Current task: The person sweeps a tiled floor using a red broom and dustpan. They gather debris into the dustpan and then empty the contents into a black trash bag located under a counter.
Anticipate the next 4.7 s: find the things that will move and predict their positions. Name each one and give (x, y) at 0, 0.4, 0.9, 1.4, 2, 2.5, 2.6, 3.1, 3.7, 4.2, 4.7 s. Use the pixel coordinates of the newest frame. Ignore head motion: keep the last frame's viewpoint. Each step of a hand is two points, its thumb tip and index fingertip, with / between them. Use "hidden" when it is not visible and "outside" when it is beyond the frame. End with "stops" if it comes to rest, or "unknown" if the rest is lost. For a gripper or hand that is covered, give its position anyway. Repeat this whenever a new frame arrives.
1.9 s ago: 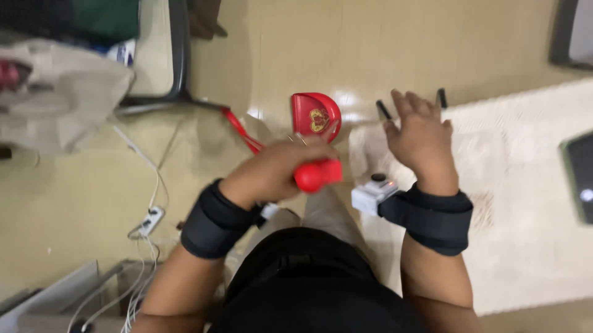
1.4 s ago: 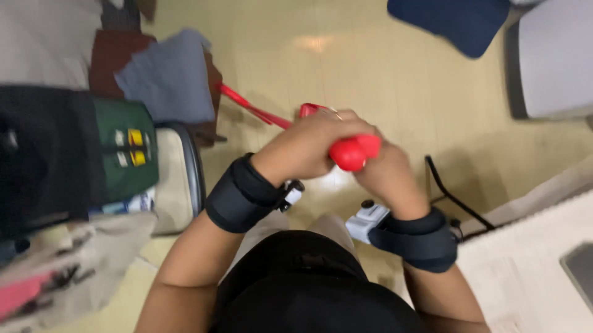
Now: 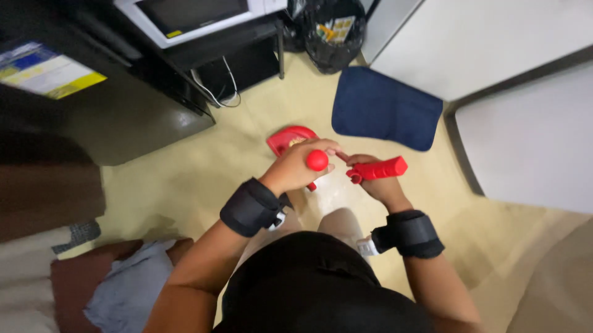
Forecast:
red broom: (317, 162) (321, 157) (337, 152) (371, 177) (375, 199) (372, 205) (370, 200) (335, 143) (332, 148) stops
red long-handled dustpan: (291, 141) (285, 132) (282, 127) (279, 121) (262, 122) (255, 128) stops
left hand: (332, 170)/(338, 152) (325, 167)/(346, 159) (346, 167)/(357, 125) (261, 97)/(253, 40) (252, 98)/(237, 92) (224, 94)/(219, 98) (222, 92)/(216, 94) (227, 93)/(223, 92) (221, 88)/(214, 94) (222, 91)/(215, 97) (217, 89)/(211, 97)
right hand: (350, 175)/(350, 164) (316, 155)/(312, 142) (321, 160)/(312, 140) (404, 193)/(389, 191) (381, 230)/(378, 221) (395, 244)/(387, 225) (394, 240)/(389, 215) (373, 203)/(377, 188) (372, 208)/(376, 190) (369, 212)/(375, 195) (368, 211)/(374, 193)

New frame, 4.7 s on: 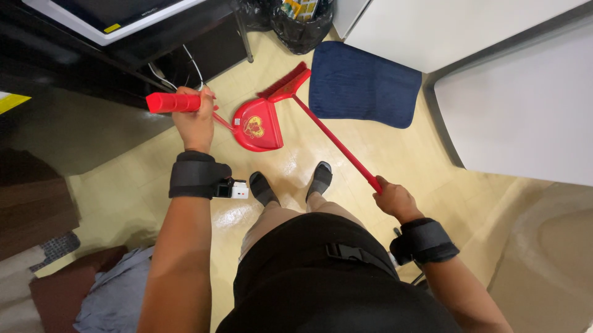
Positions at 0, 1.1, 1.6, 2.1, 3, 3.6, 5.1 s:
red broom: (328, 134) (375, 160) (443, 195) (408, 181) (421, 209) hidden (495, 245)
red long-handled dustpan: (257, 126) (246, 139) (271, 142) (289, 140) (290, 135) (325, 154) (291, 149)
left hand: (208, 88)/(202, 98) (194, 93)/(187, 100) (264, 103)/(253, 106) (290, 118)/(281, 115) (312, 135)/(306, 133) (307, 135)/(301, 133) (274, 123)/(271, 117)
right hand: (374, 194)/(377, 175) (459, 195)/(456, 191) (543, 218)/(540, 219) (446, 220)/(450, 227) (527, 265)/(542, 264) unknown

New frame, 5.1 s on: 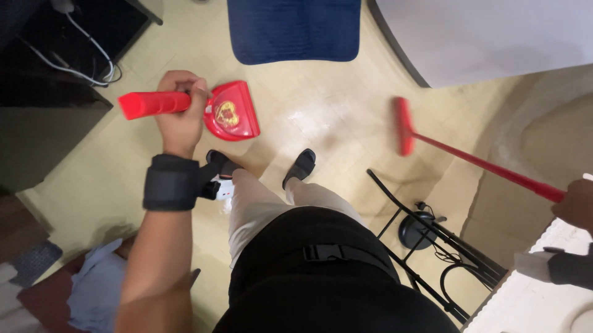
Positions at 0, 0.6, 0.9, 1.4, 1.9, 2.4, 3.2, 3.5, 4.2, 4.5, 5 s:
red broom: (473, 160) (413, 143) (388, 135) (337, 117) (329, 120) (411, 170) (409, 177) (388, 190) (350, 179) (391, 178) (312, 185)
red long-handled dustpan: (231, 112) (233, 108) (227, 114) (237, 115) (254, 120) (264, 140) (267, 153) (270, 150) (244, 156) (235, 158) (228, 142)
left hand: (201, 86)/(194, 80) (197, 78)/(188, 77) (201, 67)/(190, 71) (224, 80)/(212, 79) (248, 93)/(239, 90) (283, 93)/(272, 90) (280, 116)/(271, 113) (280, 121)/(271, 117) (258, 100)/(249, 98) (251, 101)/(242, 96) (314, 123)/(305, 118)
right hand: (544, 189)/(547, 182) (425, 157)/(428, 162) (384, 133)/(386, 136) (355, 109)/(355, 110) (403, 173)/(412, 179) (475, 227)/(480, 206) (466, 241)/(474, 222) (424, 241)/(426, 235) (425, 229)/(427, 208) (437, 229)/(444, 219) (372, 233)/(375, 219)

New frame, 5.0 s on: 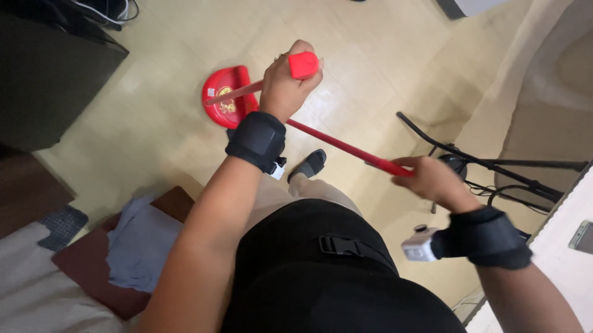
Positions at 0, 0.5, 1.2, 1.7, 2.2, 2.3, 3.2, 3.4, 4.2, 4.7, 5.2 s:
red broom: (324, 138) (422, 140) (363, 138) (349, 131) (330, 134) (330, 135) (399, 175) (449, 136) (548, 49) (466, 64) (488, 62)
red long-handled dustpan: (227, 97) (240, 103) (271, 101) (265, 108) (262, 112) (263, 112) (316, 105) (358, 49) outside outside outside
left hand: (321, 62)/(310, 57) (286, 47)/(275, 43) (281, 56)/(274, 52) (272, 68)/(264, 63) (259, 68)/(252, 63) (254, 67)/(247, 63) outside outside outside outside outside
right hand: (394, 180)/(396, 165) (505, 190)/(514, 173) (415, 183)/(420, 175) (402, 170)/(407, 161) (370, 165)/(372, 168) (371, 164)/(372, 167) (448, 239)/(450, 228) (473, 209)/(474, 203) (494, 93)/(497, 97) (454, 143)/(462, 128) (468, 149)/(478, 137)

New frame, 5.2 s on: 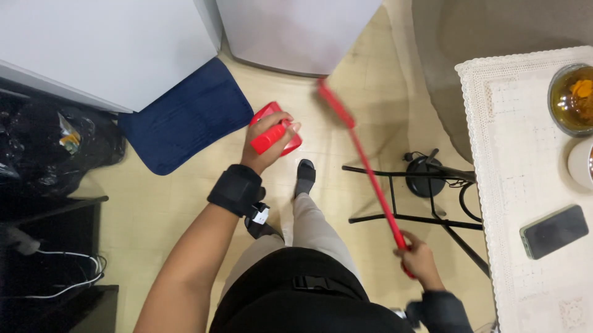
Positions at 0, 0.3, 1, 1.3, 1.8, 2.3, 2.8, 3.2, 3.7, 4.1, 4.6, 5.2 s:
red broom: (369, 171) (414, 133) (395, 141) (350, 178) (358, 179) (359, 186) (335, 234) (337, 182) (340, 234) (365, 189) (311, 264) (333, 219)
red long-handled dustpan: (278, 131) (275, 137) (291, 149) (289, 156) (252, 194) (238, 221) (238, 236) (229, 257) (227, 254) (211, 276) (204, 279) (189, 282)
navy blue floor mat: (186, 116) (186, 116) (186, 116) (186, 116) (186, 116) (186, 116) (186, 116) (186, 116) (182, 166) stops
left hand: (296, 127)/(289, 123) (259, 134)/(255, 134) (262, 171)/(258, 169) (280, 152)/(275, 151) (249, 167)/(244, 167) (235, 199)/(234, 200) (242, 206)/(237, 206) (238, 220)/(234, 221) (241, 223)/(237, 224) (252, 236)/(247, 236) (253, 240)/(247, 238) (231, 247)/(225, 245)
right hand: (396, 252)/(399, 232) (405, 188)/(412, 180) (399, 204)/(402, 202) (382, 264)/(381, 241) (396, 248)/(398, 229) (392, 252)/(391, 241) (407, 305)/(403, 280) (379, 234)/(376, 215) (415, 290)/(407, 268) (432, 247)/(429, 225) (396, 297)/(382, 272) (400, 260)/(389, 237)

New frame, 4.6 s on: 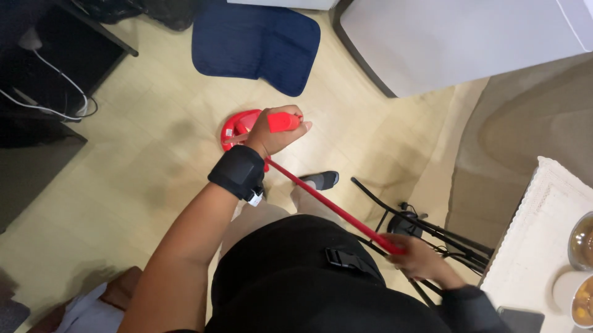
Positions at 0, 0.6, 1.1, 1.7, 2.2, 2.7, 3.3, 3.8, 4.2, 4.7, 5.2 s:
red broom: (320, 197) (357, 172) (357, 174) (324, 179) (322, 150) (315, 165) (271, 170) (268, 147) (269, 141) (168, 126) (123, 125)
red long-handled dustpan: (242, 135) (228, 128) (224, 127) (221, 132) (208, 154) (202, 158) (180, 174) (165, 221) (139, 285) (69, 259) (13, 252)
left hand: (311, 124)/(301, 122) (288, 118)/(279, 116) (284, 114)/(275, 114) (278, 113)/(268, 113) (229, 110)/(222, 116) (224, 114)/(216, 118) (178, 139)/(172, 142) (101, 243)/(101, 245) outside/(48, 332) outside outside
right hand: (389, 258)/(383, 234) (402, 234)/(401, 212) (434, 238)/(431, 218) (402, 221)/(392, 199) (381, 199)/(373, 180) (398, 208)/(389, 182) (358, 184)/(344, 165) (351, 156)/(333, 143) (354, 149)/(340, 136) (250, 136)/(235, 119) (187, 147)/(178, 134)

